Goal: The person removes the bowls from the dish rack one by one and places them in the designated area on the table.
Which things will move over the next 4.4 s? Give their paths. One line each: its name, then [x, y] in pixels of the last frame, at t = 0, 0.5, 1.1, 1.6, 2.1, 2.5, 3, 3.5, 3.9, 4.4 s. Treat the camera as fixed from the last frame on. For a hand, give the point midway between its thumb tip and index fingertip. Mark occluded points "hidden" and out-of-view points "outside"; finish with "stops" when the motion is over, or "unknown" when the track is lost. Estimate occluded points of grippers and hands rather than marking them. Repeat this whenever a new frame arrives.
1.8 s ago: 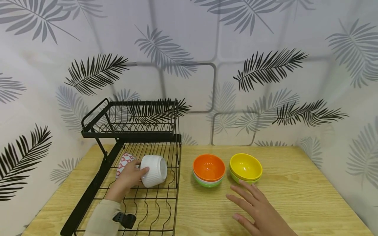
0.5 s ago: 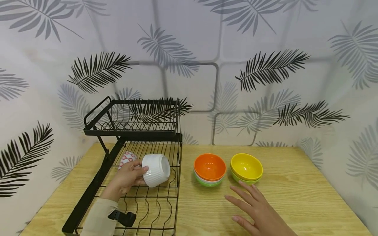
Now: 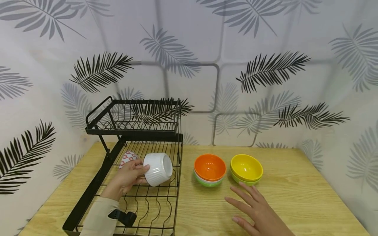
white ribbed bowl: [158, 169] [158, 167] [158, 167] [157, 167] [157, 166] [156, 167] [157, 170] [160, 172] [166, 175] [173, 182]
left hand: [155, 160] [154, 158] [153, 159] [153, 158] [153, 160] [151, 161] [152, 164] [156, 167] [162, 173] [168, 180]

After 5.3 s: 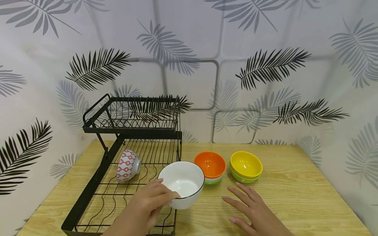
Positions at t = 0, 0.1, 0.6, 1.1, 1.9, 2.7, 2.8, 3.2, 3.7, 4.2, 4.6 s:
white ribbed bowl: [181, 185] [184, 185] [192, 189] [200, 192] [206, 197] [211, 201] [211, 202] [211, 205] [212, 207] [213, 207] [214, 208]
left hand: [174, 193] [174, 195] [179, 199] [186, 199] [197, 208] [202, 210] [202, 210] [205, 219] [205, 218] [197, 201] [179, 183]
right hand: [223, 201] [223, 201] [224, 200] [227, 196] [220, 203] [216, 215] [216, 216] [215, 220] stops

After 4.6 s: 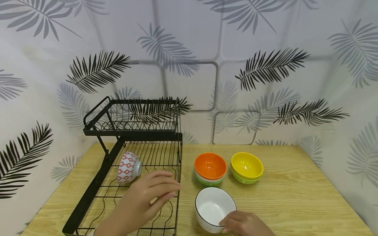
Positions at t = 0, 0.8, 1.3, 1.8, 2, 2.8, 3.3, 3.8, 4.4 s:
left hand: [180, 185] [165, 173] [162, 172] [159, 167] [158, 165] [148, 156] [145, 152] [136, 148] [133, 155]
right hand: [218, 222] [218, 221] [218, 222] [218, 222] [218, 222] [216, 210] [220, 205] [222, 205] unknown

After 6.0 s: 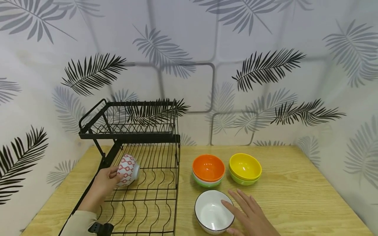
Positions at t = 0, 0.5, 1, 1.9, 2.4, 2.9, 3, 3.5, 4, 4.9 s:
red and blue patterned bowl: [127, 170] [127, 170] [129, 170] [131, 166] [132, 166] [135, 166] [135, 166] [138, 168] [142, 172] [151, 178]
left hand: [129, 166] [128, 166] [130, 165] [131, 163] [133, 163] [135, 164] [136, 164] [138, 166] [140, 170] [147, 182]

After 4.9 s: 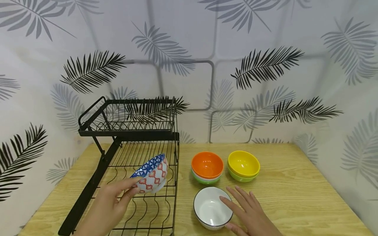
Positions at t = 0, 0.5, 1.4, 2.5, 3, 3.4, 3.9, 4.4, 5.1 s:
red and blue patterned bowl: [150, 175] [155, 179] [163, 180] [192, 190] [203, 195] [204, 196] [208, 201] [214, 207] [217, 210]
left hand: [147, 179] [151, 188] [157, 196] [184, 203] [194, 217] [196, 211] [202, 217] [209, 221] [210, 225]
right hand: [220, 203] [220, 202] [219, 203] [221, 203] [224, 201] [226, 198] [224, 203] [216, 215] [220, 229]

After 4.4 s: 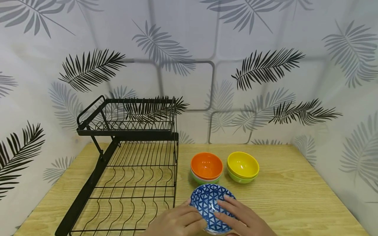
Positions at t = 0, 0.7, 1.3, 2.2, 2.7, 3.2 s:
red and blue patterned bowl: [213, 208] [217, 212] [217, 213] [233, 204] [248, 197] [258, 195]
left hand: [209, 223] [209, 227] [209, 228] [181, 193] [172, 191] [166, 190]
right hand: [216, 217] [219, 230] [219, 232] [230, 219] [244, 207] [252, 207]

